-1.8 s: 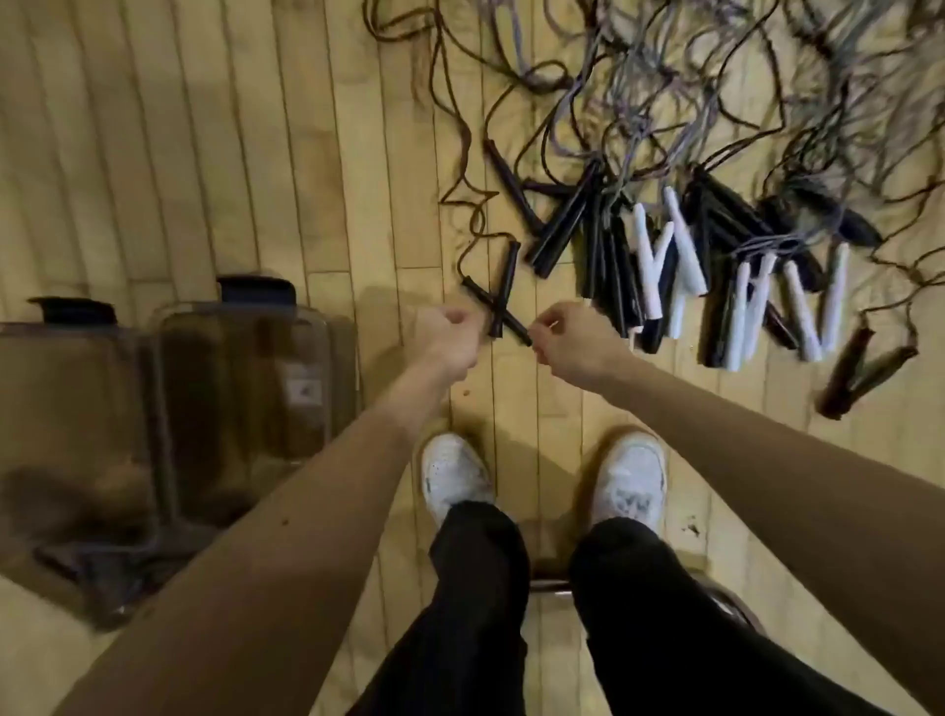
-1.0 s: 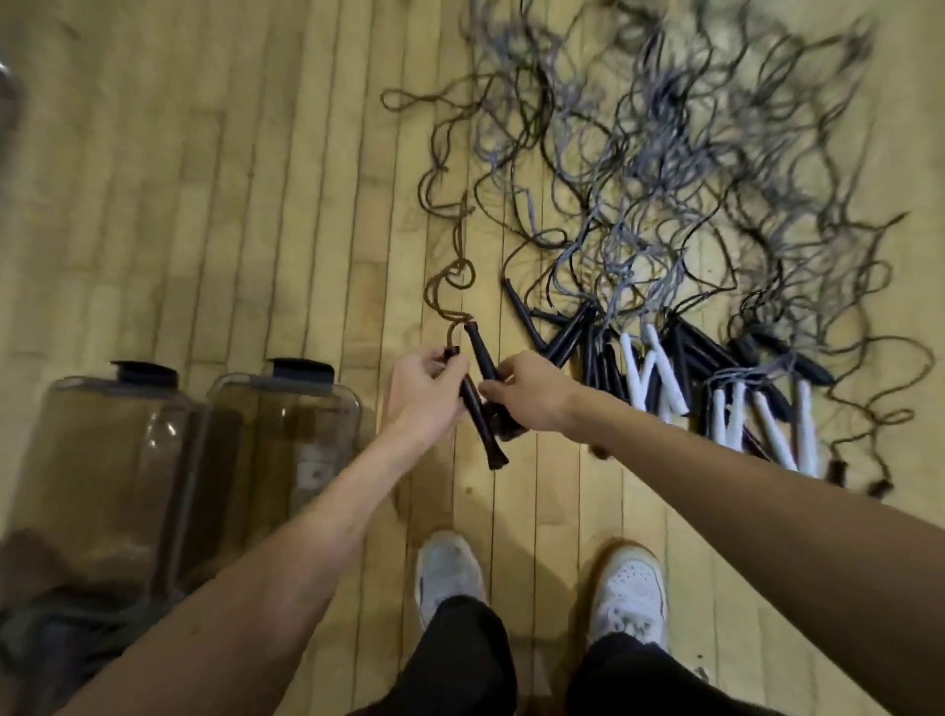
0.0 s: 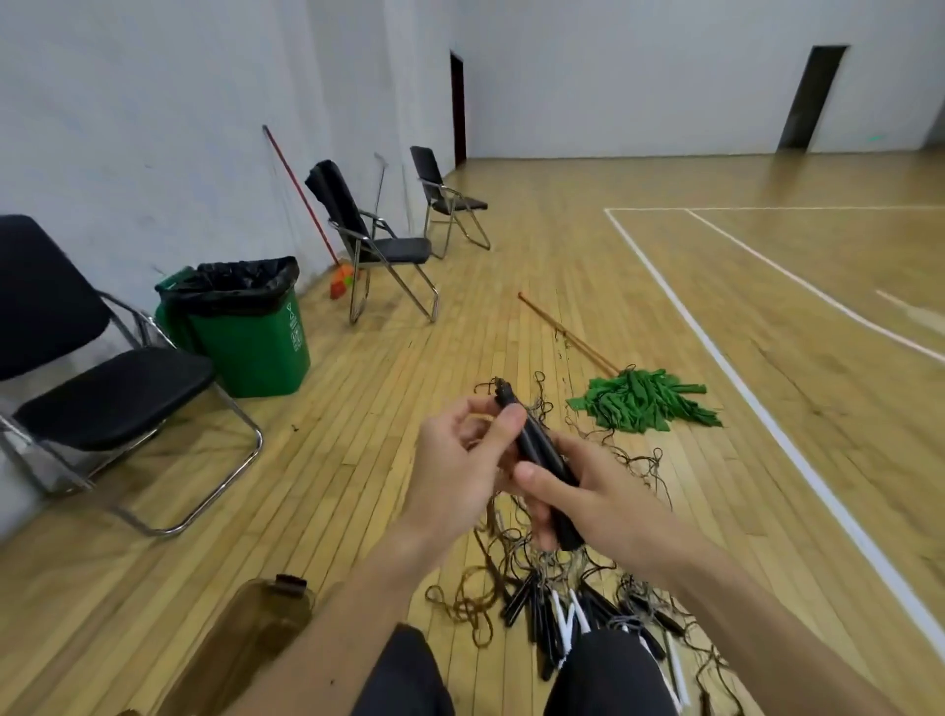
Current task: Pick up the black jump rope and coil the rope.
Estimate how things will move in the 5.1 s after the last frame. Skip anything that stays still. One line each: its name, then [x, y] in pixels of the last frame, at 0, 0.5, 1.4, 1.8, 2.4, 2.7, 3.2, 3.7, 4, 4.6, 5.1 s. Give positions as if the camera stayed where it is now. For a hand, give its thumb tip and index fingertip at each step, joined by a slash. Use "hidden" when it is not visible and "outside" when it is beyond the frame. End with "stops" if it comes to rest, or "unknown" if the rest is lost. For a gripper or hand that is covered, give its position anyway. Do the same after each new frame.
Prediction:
black-handled jump rope: [534, 450] [546, 538] [520, 534] [531, 523] [535, 525] [529, 509] [571, 493] [558, 552] [555, 561] [584, 462] [644, 410]
left hand: [516, 410]/[516, 415] [522, 445]/[532, 458] [483, 428]/[462, 493] [506, 461]/[513, 466] [518, 429]/[510, 478] [503, 422]/[516, 480] [531, 537]/[545, 493] [559, 543]/[531, 538] [567, 545]/[549, 517] [582, 415]/[584, 447] [587, 420]/[613, 399]
right hand: [514, 469]/[512, 464] [535, 544]/[498, 531] [512, 577]/[542, 603] [518, 562]/[531, 562] [516, 573]/[532, 579] [509, 535]/[540, 575] [558, 525]/[580, 545] [551, 581]/[589, 596] [547, 588]/[582, 597] [554, 486]/[574, 502] [612, 423]/[614, 430]

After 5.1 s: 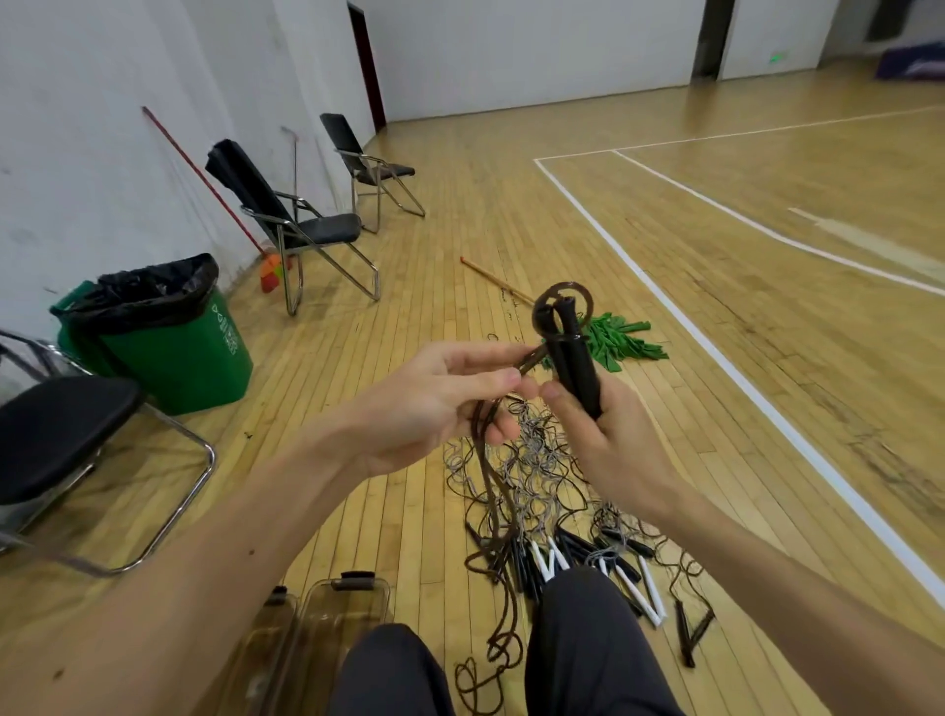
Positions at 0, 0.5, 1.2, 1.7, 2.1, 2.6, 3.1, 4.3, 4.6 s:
black-handled jump rope: [571, 362] [539, 397] [521, 521] [507, 523] [512, 436] [566, 369] [592, 405] [471, 614] [457, 612]
left hand: [515, 382]/[540, 356] [502, 395]/[520, 378] [508, 510]/[513, 472] [535, 467]/[534, 474] unknown
right hand: [541, 381]/[539, 389] [524, 426]/[541, 440] [530, 559]/[575, 556] [516, 561]/[517, 576] [495, 480]/[514, 493] [545, 405]/[573, 423] [579, 433]/[592, 449] [482, 650]/[513, 664] [466, 650]/[510, 663]

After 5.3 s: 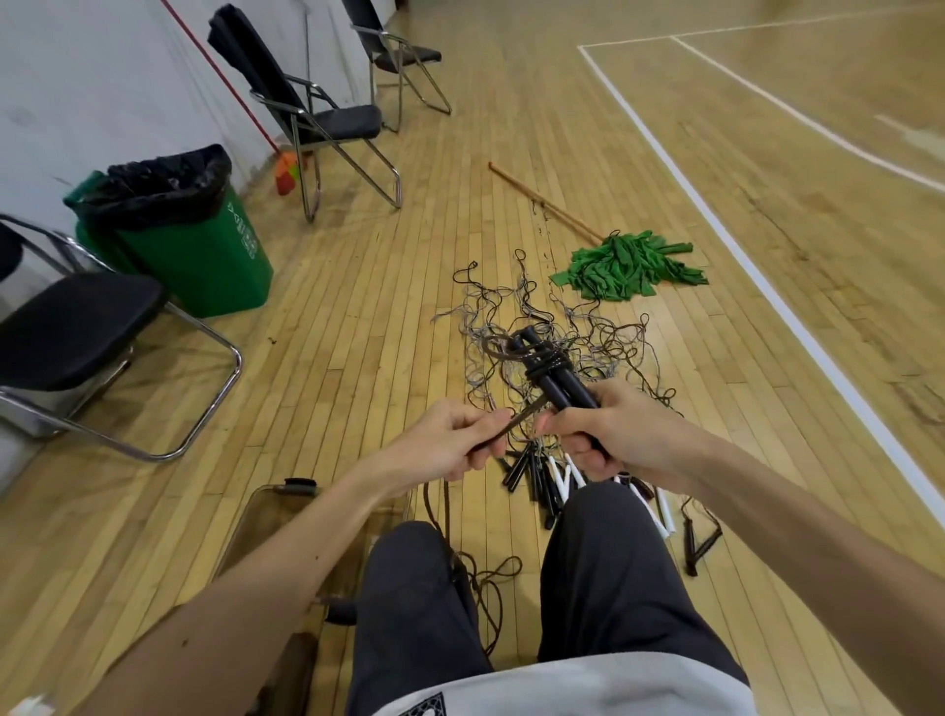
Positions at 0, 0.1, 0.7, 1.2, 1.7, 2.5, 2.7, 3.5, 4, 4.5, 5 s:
black-handled jump rope: [555, 376] [558, 377] [591, 386] [563, 433] [526, 489] [512, 458] [529, 409] [591, 383] [587, 420] [537, 500] [504, 523]
left hand: [512, 410]/[504, 455] [514, 419]/[504, 459] [526, 447]/[512, 463] [523, 429]/[504, 420] [544, 382]/[520, 373] [541, 406]/[520, 438] [504, 413]/[501, 434] [543, 440]/[537, 470] [558, 420]/[539, 413] [569, 423]/[545, 400] [555, 417]/[539, 400]
right hand: [538, 431]/[537, 428] [547, 430]/[557, 429] [588, 418]/[595, 424] [569, 461]/[588, 479] [540, 522]/[557, 527] [531, 506]/[543, 514] [542, 468]/[534, 478] [589, 413]/[596, 422] [589, 447]/[601, 462] [555, 529]/[576, 541] [531, 557]/[589, 567]

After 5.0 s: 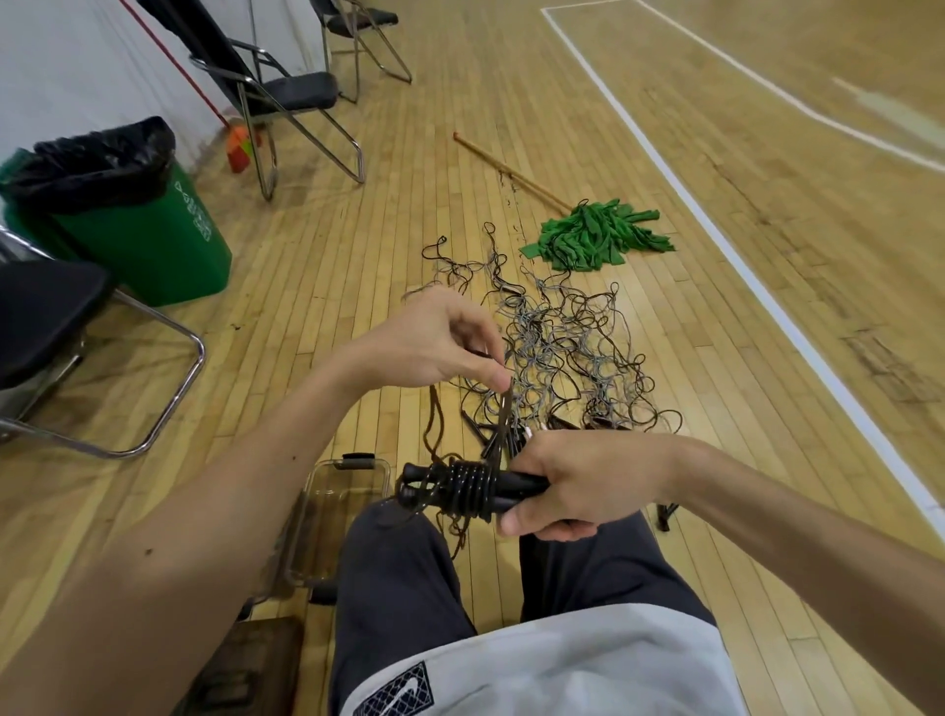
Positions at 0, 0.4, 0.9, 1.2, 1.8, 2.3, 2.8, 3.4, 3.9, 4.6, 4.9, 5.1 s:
black-handled jump rope: [472, 489] [486, 427] [513, 379] [523, 367] [547, 370] [552, 385] [505, 448] [452, 485] [485, 368] [527, 343] [530, 362] [524, 366]
left hand: [520, 380]/[504, 365] [490, 392]/[489, 400] [493, 400]/[483, 450] [507, 410]/[493, 453] [506, 438]/[491, 459] [516, 387]/[496, 377] [513, 376]/[486, 353] [506, 377]/[501, 377] [475, 389]/[471, 412] [502, 427]/[489, 437] [486, 418]/[480, 415] [472, 389]/[455, 381]
right hand: [501, 520]/[558, 525] [495, 472]/[517, 482] [513, 433]/[545, 444] [520, 414]/[543, 426] [547, 401]/[561, 416] [556, 417]/[573, 425] [527, 484]/[551, 482] [485, 534]/[546, 536] [493, 443]/[508, 451] [525, 394]/[536, 409] [531, 407]/[548, 425] [530, 406]/[545, 424]

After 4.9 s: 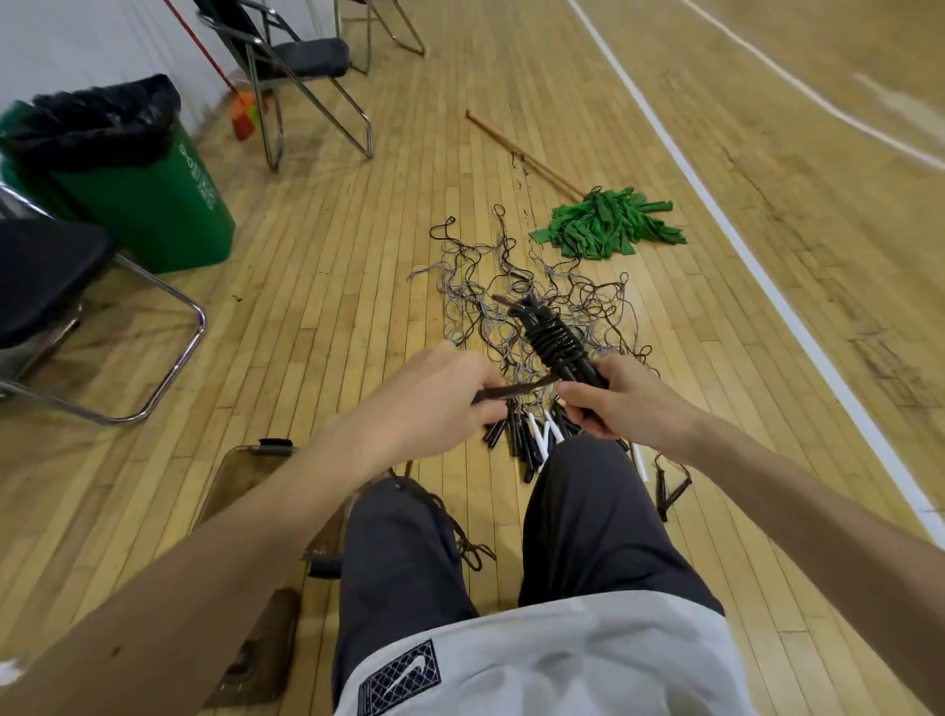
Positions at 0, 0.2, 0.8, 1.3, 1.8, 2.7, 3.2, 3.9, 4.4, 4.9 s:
black-handled jump rope: [557, 343] [550, 347] [525, 413] [502, 481] [530, 381] [585, 369] [571, 391] [516, 496] [561, 325] [598, 346]
left hand: [510, 398]/[502, 395] [497, 368]/[478, 359] [566, 346]/[523, 304] [557, 386]/[498, 301] [506, 390]/[491, 397] [515, 425]/[479, 457] [552, 387]/[504, 363] [593, 412]/[550, 358] [548, 371]/[518, 434] [523, 399]/[499, 450]
right hand: [554, 390]/[572, 408] [552, 389]/[568, 407] [531, 461]/[555, 468] [532, 524]/[593, 540] [551, 464]/[604, 497] [579, 406]/[605, 433] [559, 427]/[584, 443] [547, 543]/[599, 558] [570, 397]/[602, 436] [590, 386]/[612, 408]

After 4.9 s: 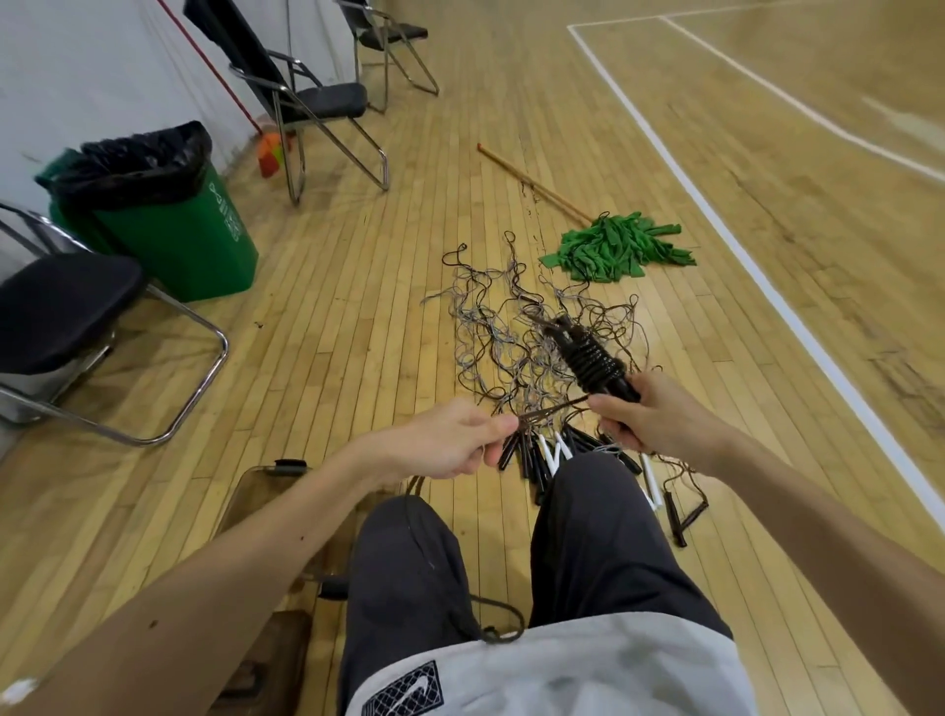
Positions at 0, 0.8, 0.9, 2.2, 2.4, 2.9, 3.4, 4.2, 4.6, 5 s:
black-handled jump rope: [591, 363] [577, 410] [572, 418] [507, 484] [535, 418] [575, 388] [551, 427] [521, 505] [509, 466] [563, 360]
left hand: [519, 414]/[496, 464] [525, 364]/[491, 362] [526, 350]/[489, 350] [508, 425]/[490, 444] [513, 441]/[499, 468] [506, 435]/[482, 491] [539, 451]/[513, 434] [587, 430]/[532, 399] [579, 380]/[539, 397] [531, 377]/[519, 418]
right hand: [586, 402]/[607, 423] [578, 440]/[606, 459] [572, 446]/[600, 464] [531, 537]/[585, 552] [549, 481]/[589, 500] [573, 435]/[594, 445] [554, 465]/[575, 474] [549, 543]/[598, 550] [524, 522]/[564, 534] [553, 423]/[566, 448]

